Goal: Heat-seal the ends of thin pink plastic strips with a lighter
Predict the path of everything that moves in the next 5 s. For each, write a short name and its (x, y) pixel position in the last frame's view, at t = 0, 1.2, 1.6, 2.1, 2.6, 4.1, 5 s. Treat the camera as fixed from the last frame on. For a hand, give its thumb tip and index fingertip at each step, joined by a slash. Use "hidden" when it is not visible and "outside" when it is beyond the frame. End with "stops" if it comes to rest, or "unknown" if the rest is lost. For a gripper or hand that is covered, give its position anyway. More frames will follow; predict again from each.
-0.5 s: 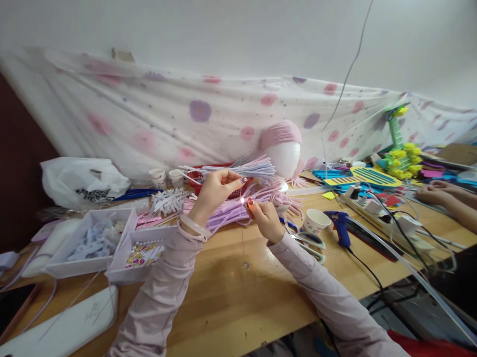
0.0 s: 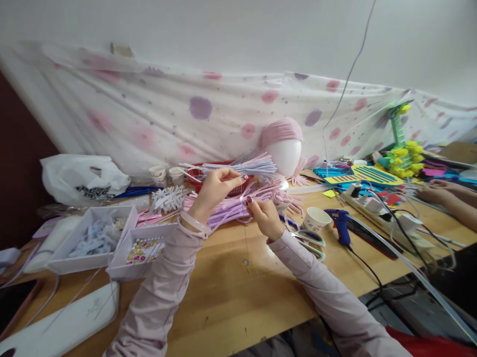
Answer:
red lighter: (250, 205) (257, 210) (271, 219) (284, 222) (289, 223) (281, 208) (276, 213)
thin pink plastic strip: (245, 196) (248, 188) (241, 194) (241, 191) (240, 195) (262, 208) (265, 200)
left hand: (248, 178)/(244, 181) (241, 172)/(236, 173) (219, 153)/(212, 158) (208, 146)/(200, 150) (208, 147)/(197, 151) (253, 206)/(258, 210) (251, 200)/(255, 205)
right hand: (248, 199)/(255, 216) (258, 199)/(257, 217) (267, 233)/(256, 231) (273, 236)/(272, 236) (279, 235)/(279, 241) (265, 208)/(272, 219) (276, 202)/(275, 219)

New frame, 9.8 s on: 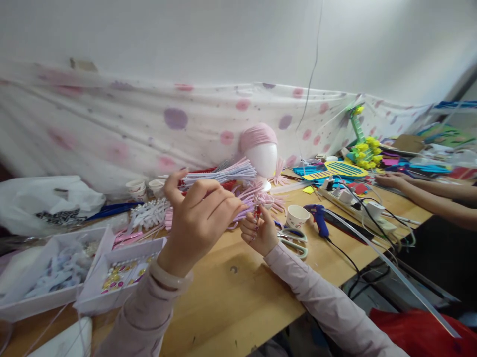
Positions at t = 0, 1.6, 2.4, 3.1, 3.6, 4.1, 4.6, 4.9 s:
red lighter: (257, 212) (240, 219) (238, 221) (245, 215) (251, 219) (241, 229) (243, 227) (248, 222)
thin pink plastic strip: hidden hidden (56, 341) (150, 166) (225, 211) (226, 223) (229, 226) (232, 225)
right hand: (259, 203)/(258, 222) (236, 227)/(245, 231) (233, 230)/(241, 232) (246, 206)/(246, 225) (248, 208)/(250, 226) (238, 221)/(242, 237) (241, 220)/(243, 235) (246, 214)/(248, 229)

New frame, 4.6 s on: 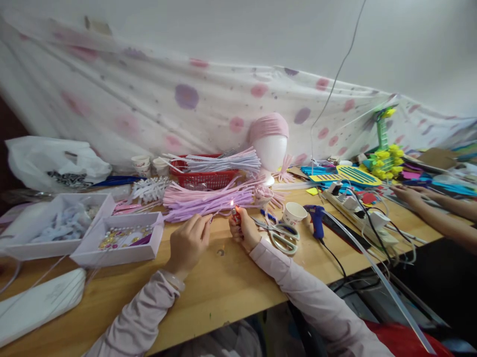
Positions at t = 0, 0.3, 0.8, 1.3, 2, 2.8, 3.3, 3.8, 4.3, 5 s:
red lighter: (236, 215) (241, 212) (250, 205) (253, 203) (254, 203) (250, 208) (244, 210) (239, 217) (235, 221) (233, 221)
thin pink plastic strip: (221, 211) (224, 211) (231, 209) (235, 210) (235, 210) (232, 213) (230, 213) (227, 215) (224, 216) (224, 217)
left hand: (207, 222)/(212, 218) (209, 223)/(214, 219) (211, 225)/(215, 221) (213, 227)/(217, 224) stops
right hand: (236, 209)/(235, 223) (241, 204)/(240, 218) (251, 197)/(249, 211) (254, 195)/(251, 207) (254, 195)/(252, 208) (249, 200)/(247, 213) (245, 203)/(242, 217) (240, 206)/(236, 223) (235, 209)/(231, 228) (233, 210)/(231, 230)

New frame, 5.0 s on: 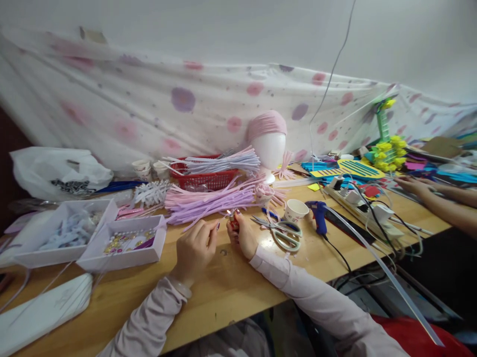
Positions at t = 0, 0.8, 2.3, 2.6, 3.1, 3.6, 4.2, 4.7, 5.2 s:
red lighter: (234, 221) (252, 207) (248, 229) (259, 214) (323, 217) (287, 227) (232, 239) (238, 237) (239, 237)
thin pink plastic strip: (225, 217) (233, 213) (227, 226) (228, 225) (238, 226) (232, 221) (218, 231) stops
left hand: (215, 228)/(218, 226) (216, 230)/(220, 227) (210, 234)/(215, 230) (210, 235)/(215, 230) (210, 243)/(214, 239) (210, 238)/(217, 230) (203, 236)/(209, 230) (200, 248)/(205, 242) (201, 250)/(206, 244)
right hand: (234, 210)/(232, 229) (254, 196)/(249, 213) (250, 239)/(238, 239) (244, 216)/(246, 222) (299, 208)/(299, 220) (266, 220)/(262, 222) (226, 233)/(233, 251) (231, 235)/(232, 242) (233, 233)/(233, 242)

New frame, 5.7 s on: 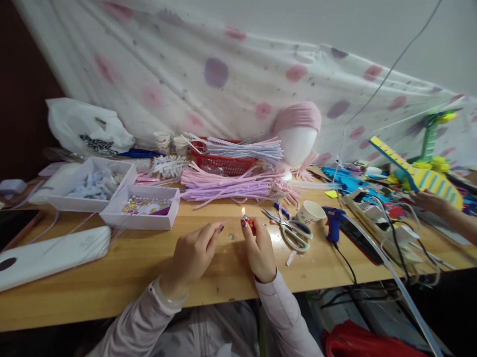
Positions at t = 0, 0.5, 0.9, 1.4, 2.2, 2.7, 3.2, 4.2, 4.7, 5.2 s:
red lighter: (249, 226) (243, 229) (249, 225) (247, 225) (259, 224) (252, 236) (256, 232) (258, 225) (250, 230) (252, 229)
thin pink plastic strip: (233, 218) (229, 220) (232, 218) (233, 219) (236, 223) (233, 231) (237, 231) (239, 227) stops
left hand: (217, 232)/(222, 227) (218, 231)/(222, 227) (219, 232)/(223, 227) (220, 233)/(224, 228) (220, 234)/(223, 230) (228, 237)/(226, 242) (218, 237)/(224, 235) (221, 242)/(228, 236) stops
right hand: (245, 222)/(242, 227) (237, 227)/(235, 232) (244, 222)/(242, 229) (242, 224)/(240, 228) (249, 221)/(250, 230) (231, 232)/(231, 233) (253, 222)/(249, 237) (256, 223)/(254, 233) (248, 227)/(248, 238) (249, 226)/(249, 237)

